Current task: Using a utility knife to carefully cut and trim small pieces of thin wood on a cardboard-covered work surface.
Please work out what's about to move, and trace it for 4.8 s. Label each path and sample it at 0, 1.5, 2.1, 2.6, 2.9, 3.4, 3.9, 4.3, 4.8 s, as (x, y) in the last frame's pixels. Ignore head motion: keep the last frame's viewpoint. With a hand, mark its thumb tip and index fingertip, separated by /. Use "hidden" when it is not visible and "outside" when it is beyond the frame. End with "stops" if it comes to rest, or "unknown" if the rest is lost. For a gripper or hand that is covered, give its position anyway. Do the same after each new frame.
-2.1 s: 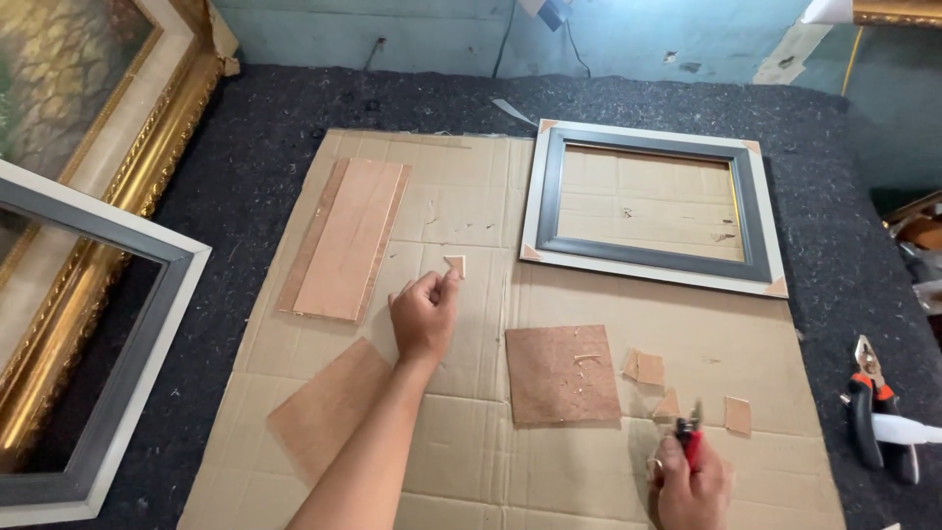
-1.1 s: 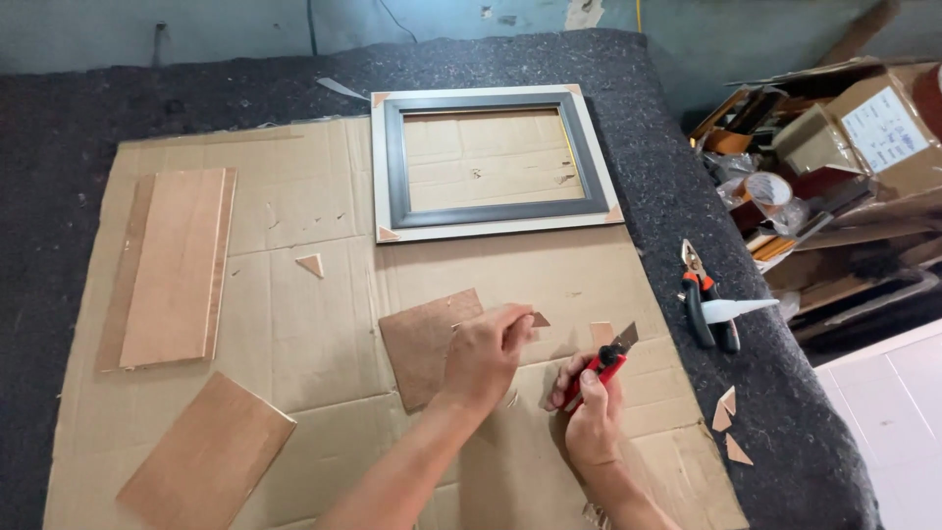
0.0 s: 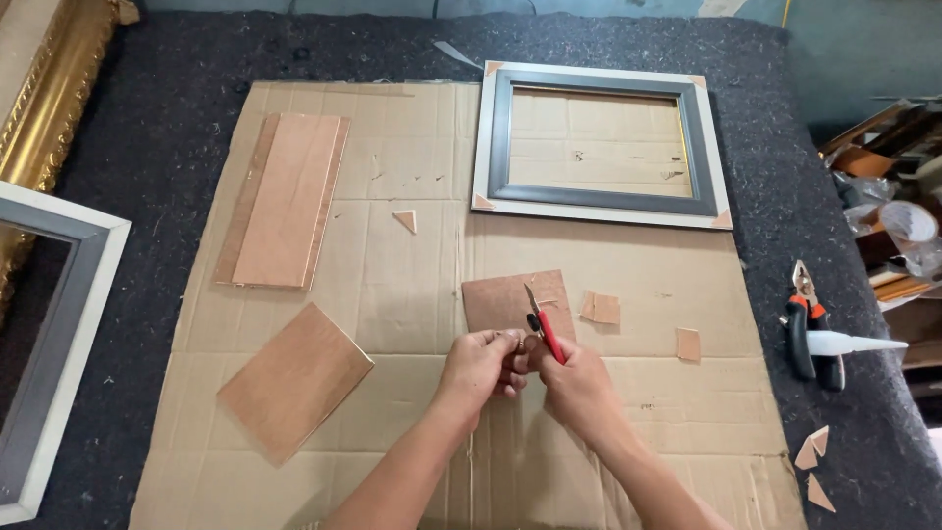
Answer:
red utility knife: (548, 333) (553, 376) (554, 374) (554, 375) (551, 371) (550, 362) (546, 361) (551, 369) (569, 343)
left hand: (515, 333)/(527, 348) (503, 339)/(522, 353) (505, 338)/(521, 352) (505, 338)/(519, 352) (508, 337)/(523, 354) (509, 336)/(523, 347) (504, 337)/(520, 351) (505, 338)/(521, 351) (527, 352)/(521, 377)
right hand: (534, 344)/(529, 369) (545, 377)/(572, 408) (545, 375)/(561, 396) (548, 380)/(564, 402) (541, 377)/(560, 401) (536, 363)/(552, 390) (536, 365)/(554, 392) (541, 373)/(557, 400) (535, 363)/(550, 384)

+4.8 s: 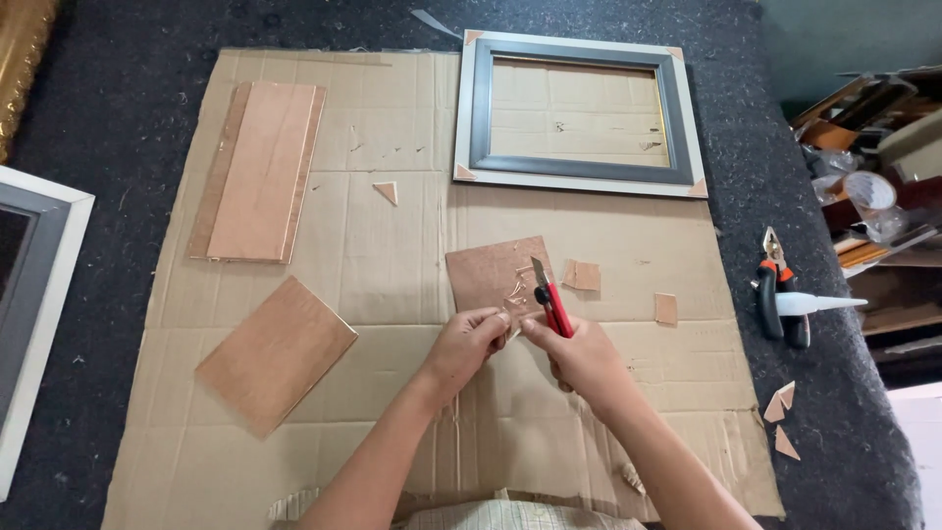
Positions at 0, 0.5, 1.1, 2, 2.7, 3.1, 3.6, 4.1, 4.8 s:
red utility knife: (553, 303) (535, 305) (538, 338) (532, 336) (531, 325) (524, 319) (557, 313) (596, 306) (604, 323)
small wood triangle: (512, 325) (496, 300) (493, 302) (493, 304) (494, 306) (496, 305) (519, 326) (520, 312) (398, 191)
left hand: (512, 315)/(506, 340) (491, 306)/(494, 324) (484, 300)/(496, 312) (483, 303)/(497, 315) (485, 304)/(495, 316) (486, 305)/(496, 320) (508, 315)/(506, 342) (511, 324)/(526, 334) (390, 203)/(388, 202)
right hand: (520, 324)/(535, 345) (511, 315)/(532, 339) (527, 341)/(545, 359) (522, 337)/(538, 362) (519, 327)/(531, 347) (515, 321)/(530, 343) (529, 329)/(532, 338) (566, 315)/(565, 343) (574, 333)/(572, 348)

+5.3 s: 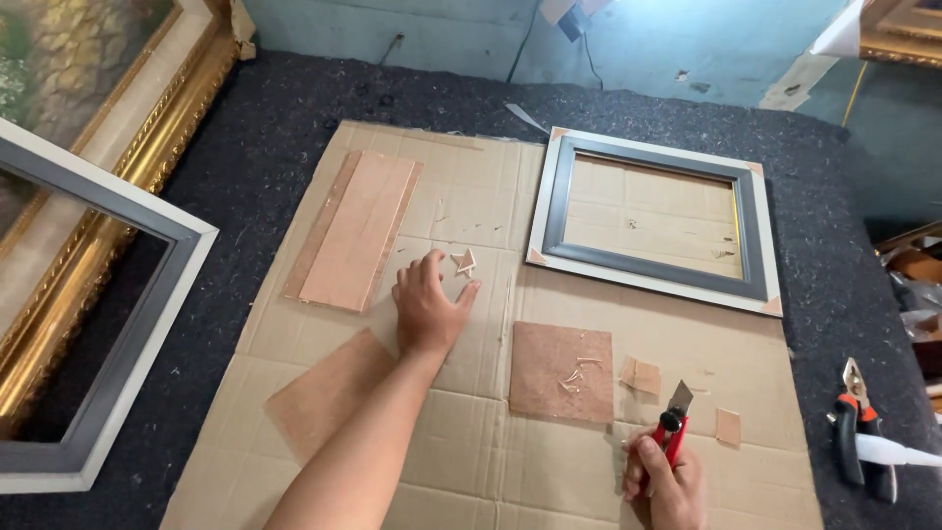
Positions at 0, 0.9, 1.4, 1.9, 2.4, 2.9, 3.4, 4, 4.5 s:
red utility knife: (668, 431) (660, 431) (653, 441) (650, 438) (666, 430) (666, 381) (727, 434) (609, 365) (610, 374)
small thin wood piece: (643, 377) (643, 377) (643, 377) (643, 377) (643, 377) (639, 376) (685, 416) (576, 368) (582, 361)
left hand: (476, 284)/(444, 258) (479, 282)/(445, 253) (477, 278)/(446, 252) (475, 278)/(446, 252) (480, 281)/(450, 255) (489, 292)/(460, 259) (629, 499)/(637, 420) (528, 382)/(535, 362) (573, 371)/(571, 367)
right hand: (644, 437)/(628, 450) (635, 440)/(621, 452) (630, 441)/(614, 451) (627, 436)/(613, 447) (631, 434)/(627, 446) (651, 392)/(660, 368) (677, 435)/(687, 424) (588, 375)/(604, 359) (603, 384)/(610, 401)

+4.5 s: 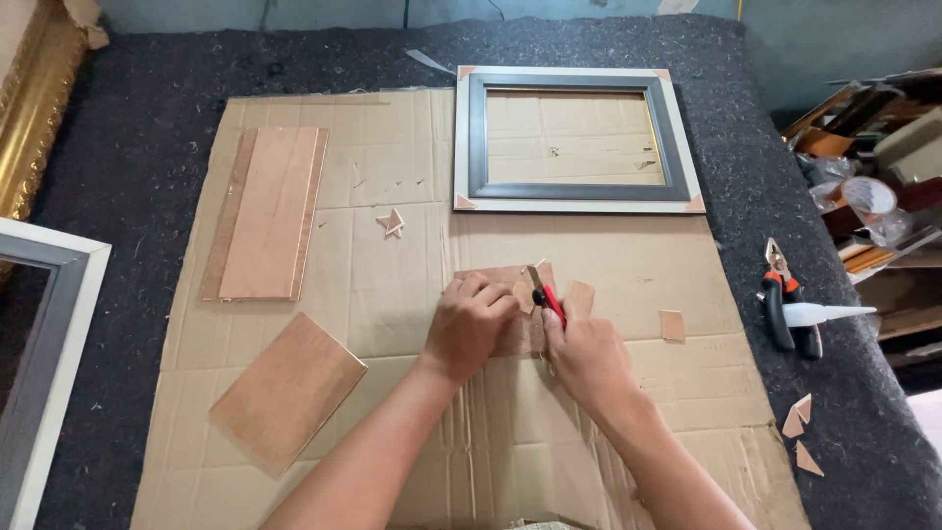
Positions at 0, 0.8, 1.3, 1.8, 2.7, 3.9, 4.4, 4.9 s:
red utility knife: (549, 300) (550, 304) (570, 326) (569, 315) (533, 303) (551, 346) (567, 347) (546, 307)
left hand: (515, 307)/(513, 304) (516, 308)/(509, 304) (544, 257)/(536, 260) (513, 308)/(508, 297) (513, 303)/(517, 306) (516, 309)/(510, 306) (510, 283)/(510, 265) (501, 304)/(503, 300)
right hand: (542, 310)/(554, 327) (554, 322)/(567, 328) (574, 343)/(583, 346) (566, 329)/(573, 336) (537, 322)/(547, 325) (557, 364)/(569, 375) (566, 360)/(571, 384) (547, 321)/(558, 334)

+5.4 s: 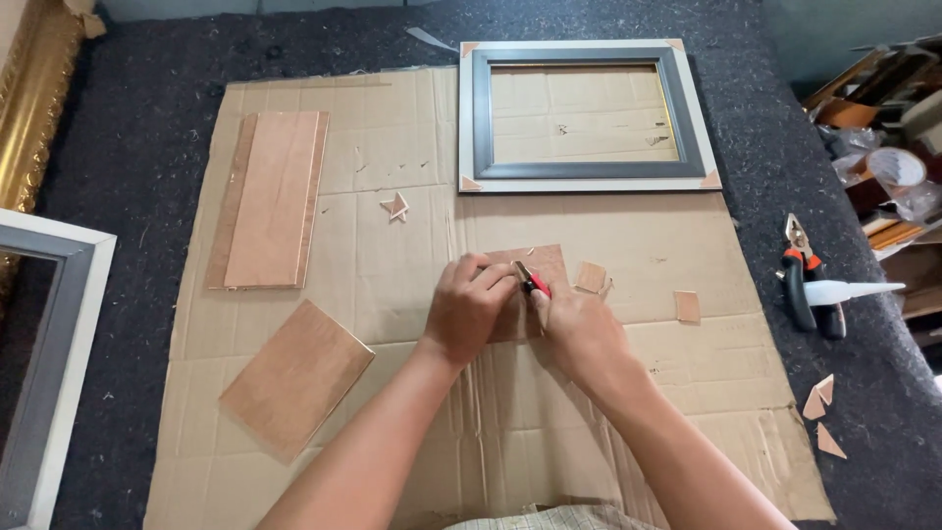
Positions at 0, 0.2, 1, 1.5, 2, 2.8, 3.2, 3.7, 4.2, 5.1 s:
red utility knife: (534, 284) (530, 281) (539, 299) (551, 322) (584, 321) (591, 292) (579, 293) (584, 296) (643, 297) (565, 306)
small thin wood piece: (514, 274) (512, 272) (516, 279) (525, 281) (532, 277) (550, 307) (548, 303) (521, 295) (544, 283) (543, 287)
small triangular wood offcut: hidden hidden hidden hidden hidden hidden hidden (552, 292) (627, 332) hidden
left hand: (512, 281)/(512, 283) (514, 279)/(514, 283) (517, 282)/(505, 280) (512, 286)/(506, 279) (521, 285)/(526, 272) (540, 318)/(544, 309) (534, 314)/(539, 303) (522, 300)/(521, 295) (542, 291)/(541, 290) (535, 297)/(532, 299)
right hand: (537, 299)/(551, 303) (534, 295)/(550, 299) (543, 314)/(558, 331) (552, 337)/(567, 351) (563, 327)/(571, 337) (559, 310)/(562, 304) (550, 316)/(550, 314) (558, 303)/(561, 308) (646, 298)/(632, 316) (567, 312)/(588, 332)

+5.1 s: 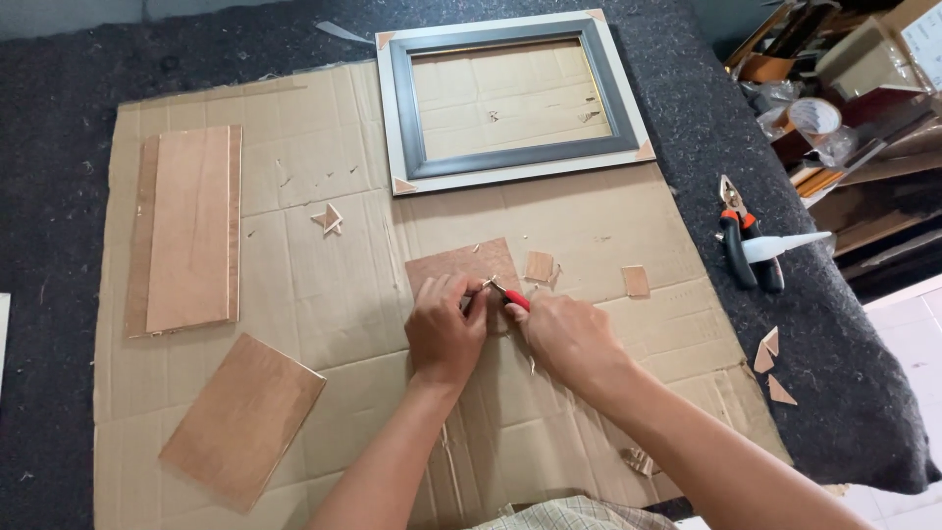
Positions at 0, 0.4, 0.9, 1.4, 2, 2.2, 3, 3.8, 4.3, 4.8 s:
red utility knife: (514, 299) (520, 295) (535, 286) (532, 293) (524, 283) (518, 301) (502, 324) stops
small thin wood piece: (487, 283) (484, 279) (498, 301) (485, 302) (476, 308) (468, 299) stops
left hand: (481, 294)/(478, 297) (481, 289)/(476, 288) (487, 305)/(486, 305) (477, 306)/(476, 303) (474, 289)/(477, 297) (463, 288)/(475, 302) stops
right hand: (515, 305)/(540, 321) (526, 299)/(537, 339) (504, 302)/(512, 312) (496, 289)/(502, 293) (485, 296)/(493, 311) (494, 308)/(519, 327) (491, 323)/(523, 345) stops

